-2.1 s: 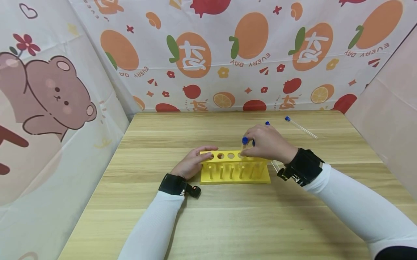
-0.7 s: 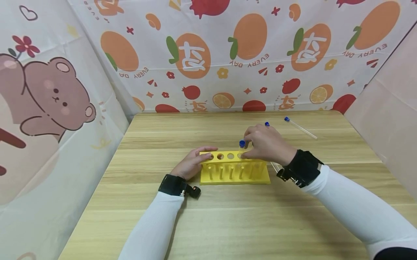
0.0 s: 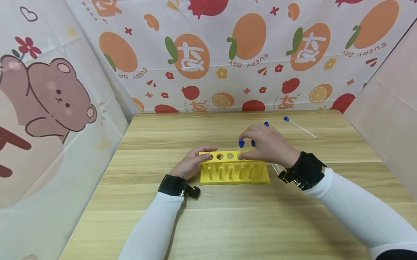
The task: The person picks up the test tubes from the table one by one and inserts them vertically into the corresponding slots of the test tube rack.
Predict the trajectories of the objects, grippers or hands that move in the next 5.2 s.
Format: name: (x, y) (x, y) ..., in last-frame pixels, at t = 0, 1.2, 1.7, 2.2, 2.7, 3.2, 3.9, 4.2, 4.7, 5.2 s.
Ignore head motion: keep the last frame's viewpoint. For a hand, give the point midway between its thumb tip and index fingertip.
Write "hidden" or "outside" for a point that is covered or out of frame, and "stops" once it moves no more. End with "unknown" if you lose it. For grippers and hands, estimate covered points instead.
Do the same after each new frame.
clear test tube with blue cap: (300, 128) (300, 128) (300, 128) (300, 128) (297, 127) (296, 128) (295, 127) (296, 118) (284, 100) (270, 106)
right hand: (229, 150) (261, 115) (279, 117) (281, 128) (284, 129) (285, 129) (289, 128) (287, 119) (273, 101) (262, 101)

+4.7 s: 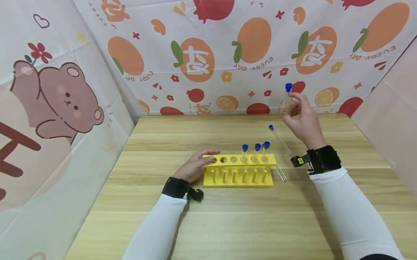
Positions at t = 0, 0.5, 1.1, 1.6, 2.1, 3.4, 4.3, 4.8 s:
clear test tube with blue cap: (287, 105) (277, 108) (268, 109) (258, 112) (241, 123) (231, 133) (228, 138) (228, 141)
right hand: (278, 104) (267, 104) (257, 107) (248, 111) (233, 119) (222, 125) (216, 130) (217, 132)

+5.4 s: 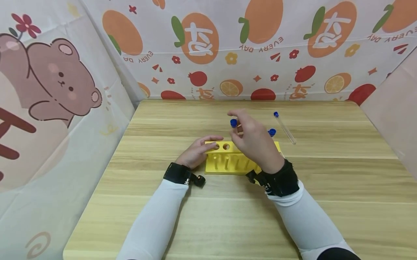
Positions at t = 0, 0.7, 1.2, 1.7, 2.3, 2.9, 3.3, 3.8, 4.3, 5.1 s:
clear test tube with blue cap: (235, 136) hidden hidden hidden hidden hidden hidden (237, 147) stops
right hand: (219, 123) (219, 132) (218, 134) (220, 136) (219, 139) (217, 140) (212, 137) (213, 128) (243, 108) (282, 101)

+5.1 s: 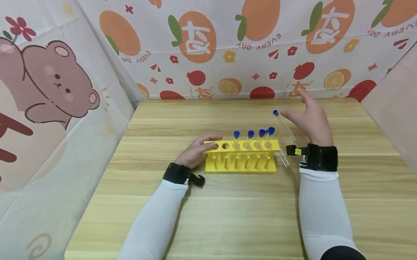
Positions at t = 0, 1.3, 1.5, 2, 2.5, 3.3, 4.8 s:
clear test tube with blue cap: (285, 127) (284, 126) (285, 126) (286, 125) (288, 114) (289, 105) (245, 104)
right hand: (280, 98) (276, 128) (277, 129) (278, 125) (279, 115) (280, 104) (231, 107)

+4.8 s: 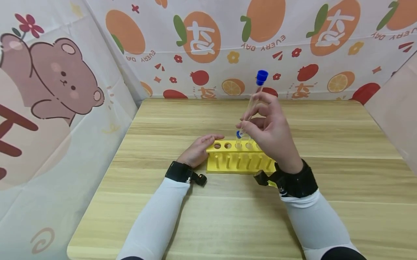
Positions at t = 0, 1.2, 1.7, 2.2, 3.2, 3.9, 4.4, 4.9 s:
clear test tube with blue cap: (251, 107) (215, 130) (214, 132) (217, 133) (215, 141) (216, 144) stops
right hand: (236, 109) (202, 131) (200, 132) (203, 131) (200, 132) (201, 136) (202, 136) (202, 140)

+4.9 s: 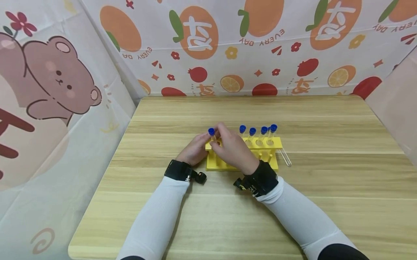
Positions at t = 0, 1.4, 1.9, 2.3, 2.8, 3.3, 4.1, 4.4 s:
right hand: (201, 138) (239, 101) (278, 81) (288, 84) (280, 99) (269, 121) (269, 134) (269, 134)

